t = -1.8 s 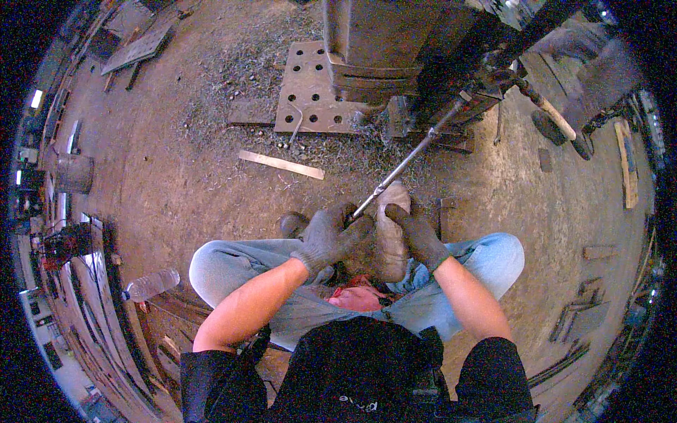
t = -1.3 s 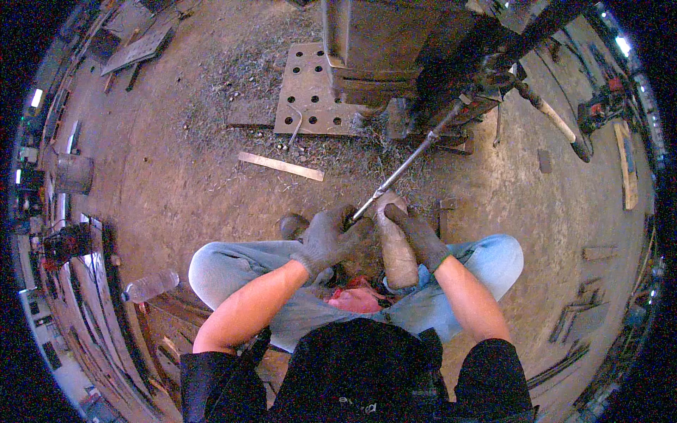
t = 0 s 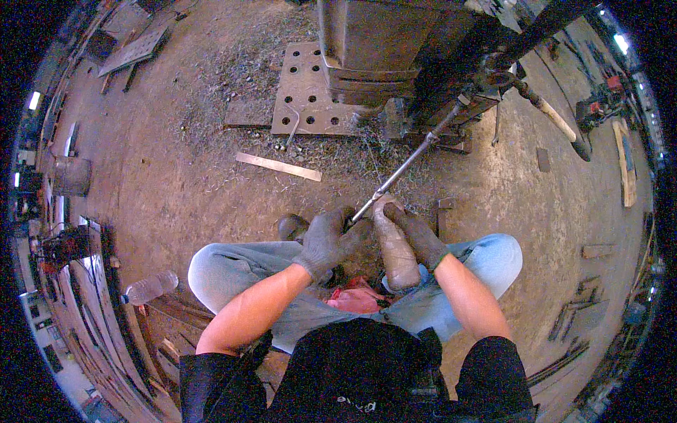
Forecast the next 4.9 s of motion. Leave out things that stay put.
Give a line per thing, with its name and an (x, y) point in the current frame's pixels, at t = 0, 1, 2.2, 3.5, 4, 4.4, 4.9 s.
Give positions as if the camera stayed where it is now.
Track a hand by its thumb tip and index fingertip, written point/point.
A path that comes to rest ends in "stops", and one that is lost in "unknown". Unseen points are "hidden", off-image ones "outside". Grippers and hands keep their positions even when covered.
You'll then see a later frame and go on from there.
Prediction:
dirty plastic squeeze bottle: (395, 242) (395, 240) (377, 237) (395, 236) (398, 241) (399, 232) (401, 241)
metal drill press feed lever: (407, 163) (409, 161) (375, 156) (415, 162) stops
left hand: (368, 225)/(356, 220) (369, 223)/(356, 219) (348, 221)/(340, 218) (377, 222)/(361, 225) (378, 221)/(365, 221) stops
right hand: (387, 209)/(385, 209) (391, 206)/(387, 210) (366, 212)/(373, 215) (392, 206)/(393, 196) (389, 210)/(390, 213) (395, 204)/(401, 191) (390, 209)/(392, 209)

